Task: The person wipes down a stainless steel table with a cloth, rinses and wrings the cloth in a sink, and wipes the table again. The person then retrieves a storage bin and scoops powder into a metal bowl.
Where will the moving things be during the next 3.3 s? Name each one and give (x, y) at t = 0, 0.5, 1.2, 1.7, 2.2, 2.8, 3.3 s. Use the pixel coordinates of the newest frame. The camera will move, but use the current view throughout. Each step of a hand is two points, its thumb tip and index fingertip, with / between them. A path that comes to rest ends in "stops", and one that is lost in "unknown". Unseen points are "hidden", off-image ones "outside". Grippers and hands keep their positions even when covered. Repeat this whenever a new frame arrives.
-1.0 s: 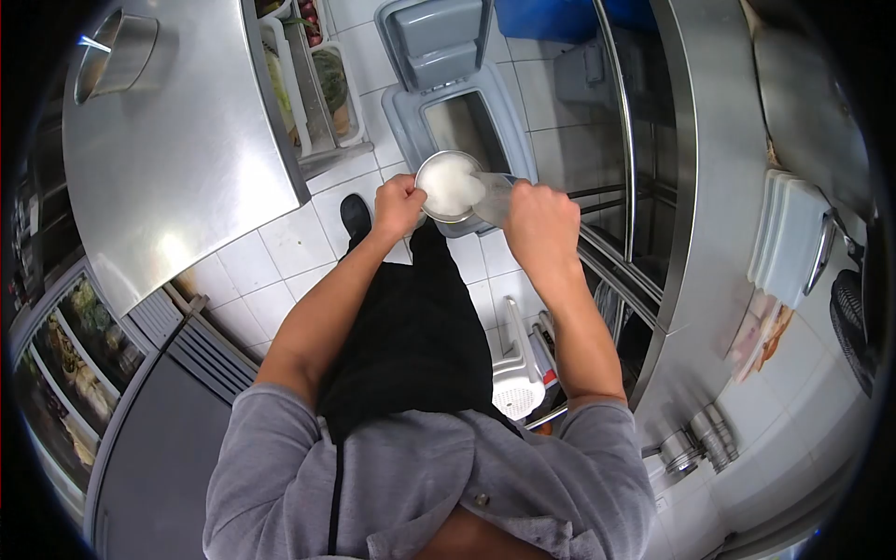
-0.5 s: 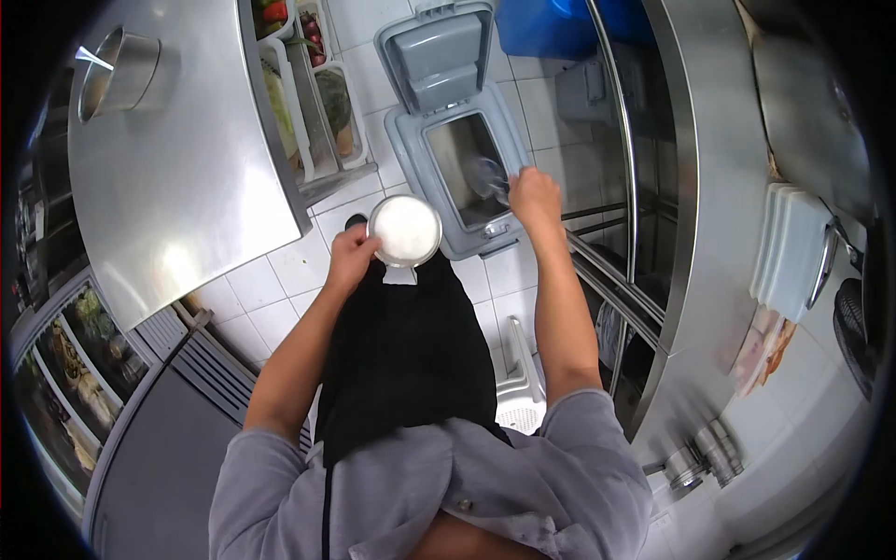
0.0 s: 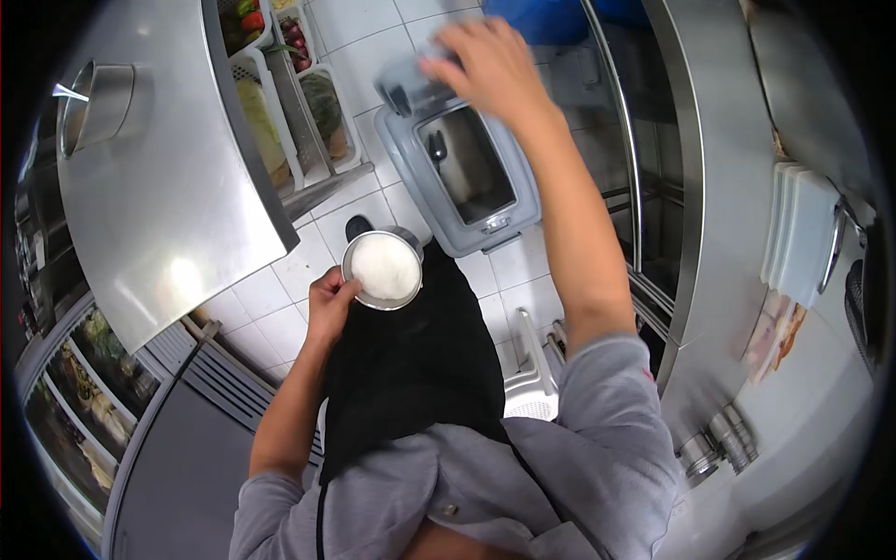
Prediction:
metal bowl of white powder: (384, 267) (380, 271) (388, 270) (410, 268) (173, 204) (118, 196) hidden
gray storage bin with hinged lid: (459, 168) (460, 158) (551, 180) (586, 167) (586, 167) hidden hidden
left hand: (359, 281)/(353, 289) (357, 280)/(350, 289) (370, 276)/(362, 284) (387, 283)/(386, 286) (160, 299)/(161, 321) (74, 263)/(96, 270) unknown
right hand: (433, 73)/(442, 42) (469, 228)/(470, 188) (523, 179)/(556, 176) (522, 267)/(536, 261) (556, 253)/(564, 255) (550, 87)/(558, 88) outside

